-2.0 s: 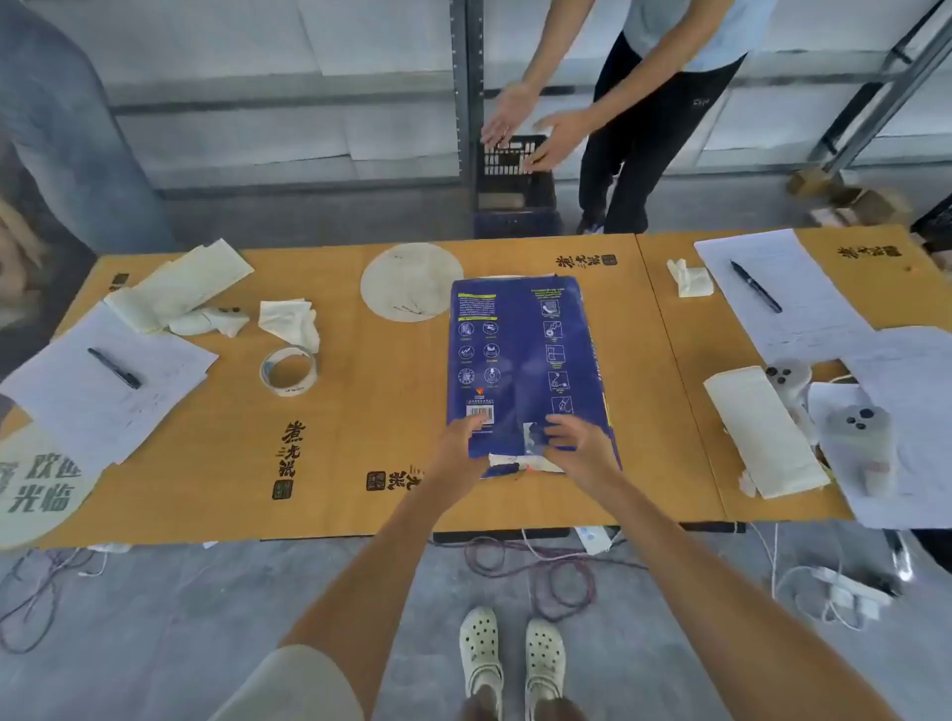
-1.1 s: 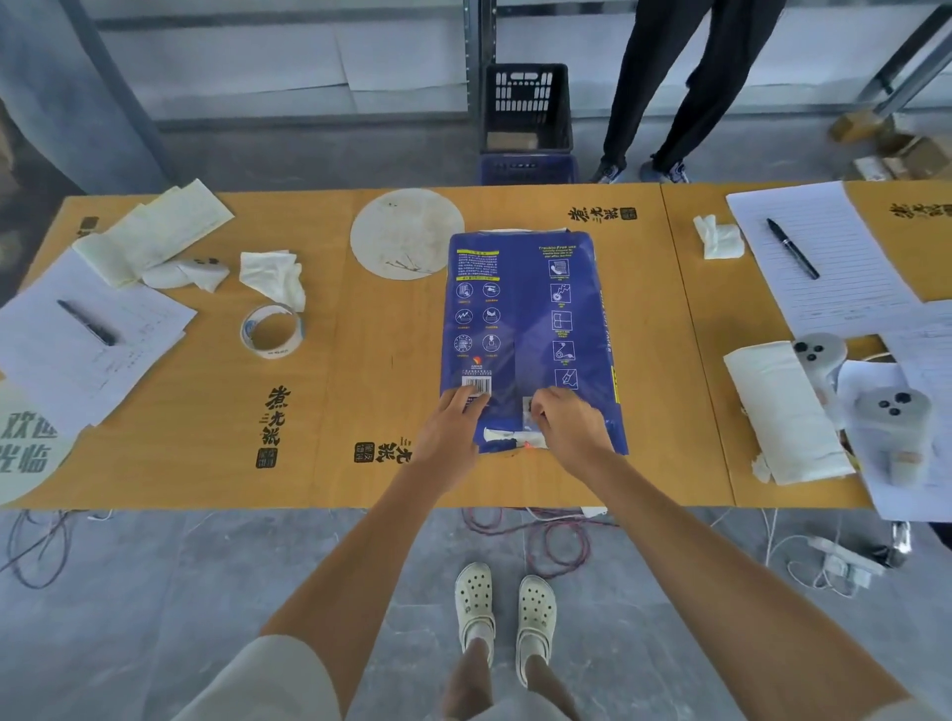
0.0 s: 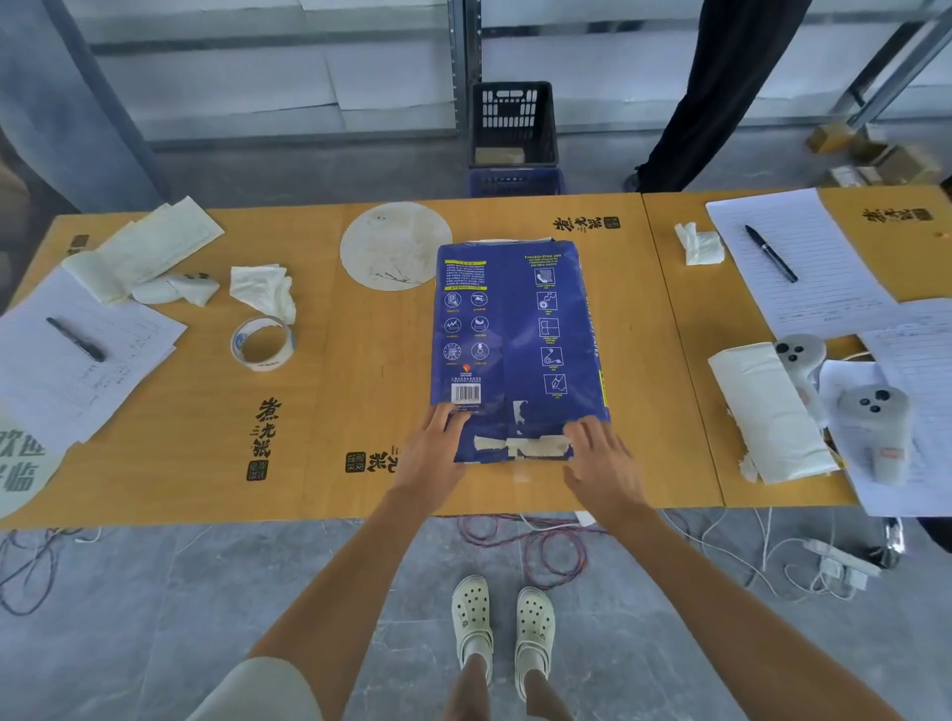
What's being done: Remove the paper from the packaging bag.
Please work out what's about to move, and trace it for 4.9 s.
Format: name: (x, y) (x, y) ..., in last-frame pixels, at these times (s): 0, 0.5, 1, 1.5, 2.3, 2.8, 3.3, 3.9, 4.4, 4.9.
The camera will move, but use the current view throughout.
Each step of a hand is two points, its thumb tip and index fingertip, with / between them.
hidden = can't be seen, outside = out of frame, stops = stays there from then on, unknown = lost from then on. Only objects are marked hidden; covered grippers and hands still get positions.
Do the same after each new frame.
left hand: (458, 456)/(467, 409) (440, 451)/(456, 412) (413, 420)/(400, 408) (408, 416)/(409, 418) (415, 432)/(423, 410) (431, 421)/(431, 408) (431, 427)/(437, 433) (433, 437)/(447, 435) (434, 427)/(448, 432) (438, 432)/(443, 422)
right hand: (574, 471)/(566, 442) (617, 474)/(594, 439) (621, 412)/(644, 434) (628, 409)/(627, 427) (620, 416)/(623, 419) (623, 411)/(632, 439) (605, 421)/(600, 441) (601, 420)/(593, 418) (599, 419)/(605, 412) (599, 424)/(632, 422)

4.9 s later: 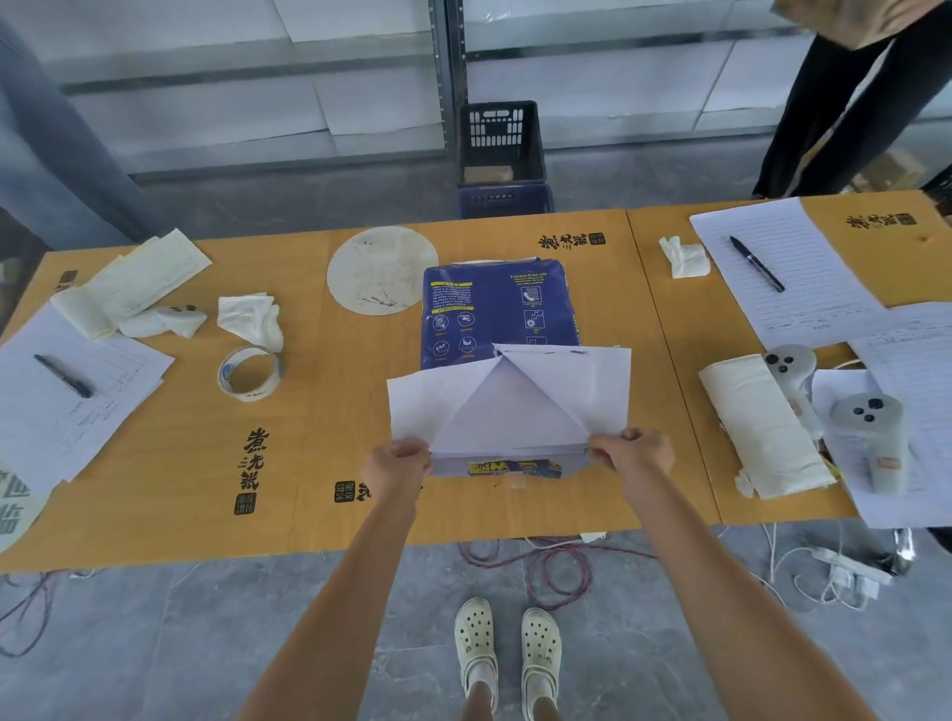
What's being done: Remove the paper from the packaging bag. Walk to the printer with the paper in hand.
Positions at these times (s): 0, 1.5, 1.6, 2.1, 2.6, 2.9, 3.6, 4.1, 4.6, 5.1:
stack of white paper: (506, 410) (506, 415) (506, 420) (510, 433) (512, 461) (512, 458) (523, 544) (389, 602) outside outside
left hand: (427, 458)/(431, 448) (434, 464)/(419, 461) (432, 478)/(419, 472) (440, 493)/(438, 496) (443, 536)/(450, 527) (449, 515)/(455, 499) (440, 638)/(454, 615) outside outside outside
right hand: (589, 444)/(622, 442) (587, 456)/(625, 451) (590, 469)/(630, 459) (586, 494)/(588, 496) (584, 504)/(588, 514) (586, 499)/(583, 509) (616, 621)/(601, 595) (488, 712)/(475, 648) outside outside

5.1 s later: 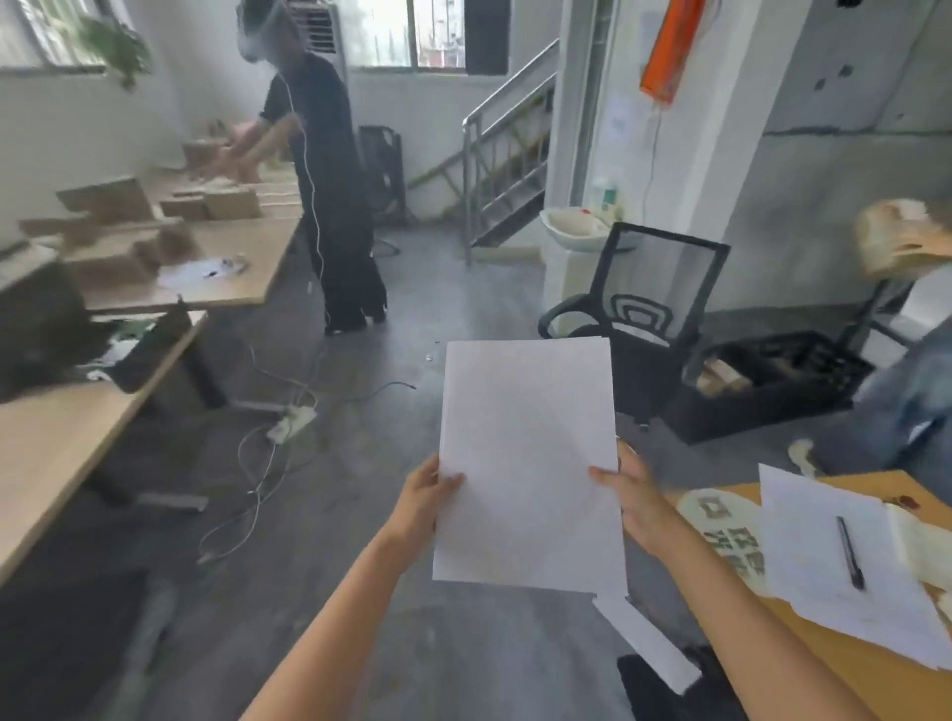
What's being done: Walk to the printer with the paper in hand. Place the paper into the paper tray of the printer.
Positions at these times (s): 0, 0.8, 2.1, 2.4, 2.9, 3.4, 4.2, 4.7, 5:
stack of white paper: (530, 461) (190, 301) outside outside outside outside outside outside outside
left hand: (465, 479)/(474, 460) (151, 333)/(147, 326) outside outside outside outside outside outside outside
right hand: (586, 474)/(578, 445) (232, 295)/(220, 282) outside outside (23, 368)/(16, 372) outside (9, 365)/(4, 364) (12, 367)/(9, 366) outside

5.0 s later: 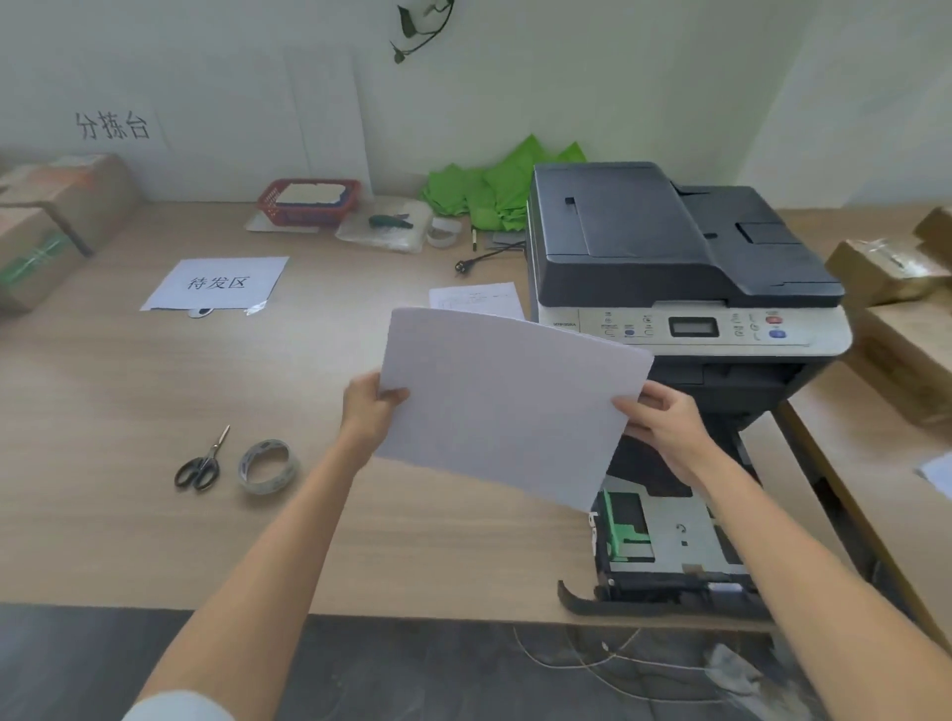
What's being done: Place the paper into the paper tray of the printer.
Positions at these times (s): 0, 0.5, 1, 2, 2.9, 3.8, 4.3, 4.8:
stack of white paper: (509, 404) (654, 429) (779, 390) (713, 528) (678, 492) (676, 487) stops
left hand: (402, 394)/(409, 387) (569, 345)/(589, 345) (699, 426)/(689, 396) (647, 527)/(655, 541) (627, 490)/(604, 492) (624, 482)/(618, 475) (621, 480)/(637, 473) (632, 467)/(617, 463)
right hand: (613, 401)/(611, 384) (725, 426)/(724, 441) (868, 428)/(834, 420) (777, 531)/(779, 527) (738, 501)/(736, 483) (733, 483)/(730, 471) (732, 482)/(735, 480) (739, 459)/(733, 480)

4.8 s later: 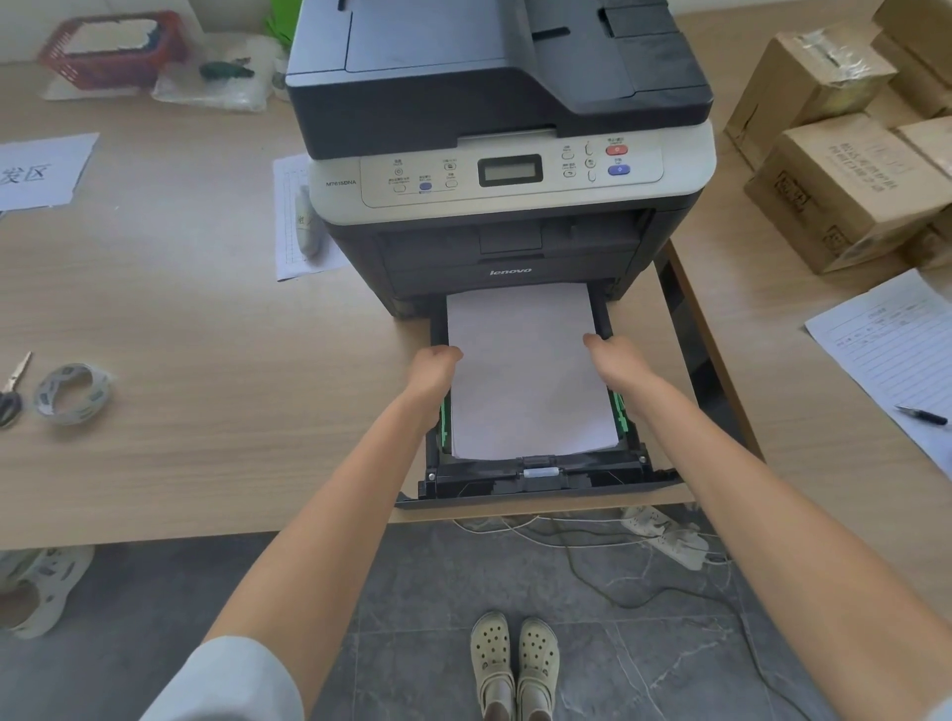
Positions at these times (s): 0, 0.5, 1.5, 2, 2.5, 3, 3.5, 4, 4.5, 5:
stack of white paper: (527, 370) (526, 373) (526, 373) (526, 373) (526, 373) (526, 373) (526, 373) (523, 331) (518, 301) hidden
black printer paper tray: (530, 406) (530, 406) (530, 406) (530, 406) (530, 406) (528, 396) (524, 395) (523, 359) (517, 330) (513, 321)
left hand: (462, 357)/(458, 353) (426, 392)/(433, 383) (437, 413)/(437, 394) (436, 407)/(439, 395) (366, 430)/(381, 413) (369, 526)/(372, 495) (381, 518)/(362, 476) (385, 455)/(366, 422) (370, 361)/(377, 344) (378, 315)/(388, 298)
right hand: (587, 336)/(587, 359) (623, 368)/(611, 380) (634, 392)/(622, 391) (633, 389)/(618, 389) (666, 396)/(652, 394) (658, 507)/(675, 465) (642, 501)/(670, 461) (634, 431)/(650, 399) (659, 329)/(636, 320) (653, 281)/(630, 277)

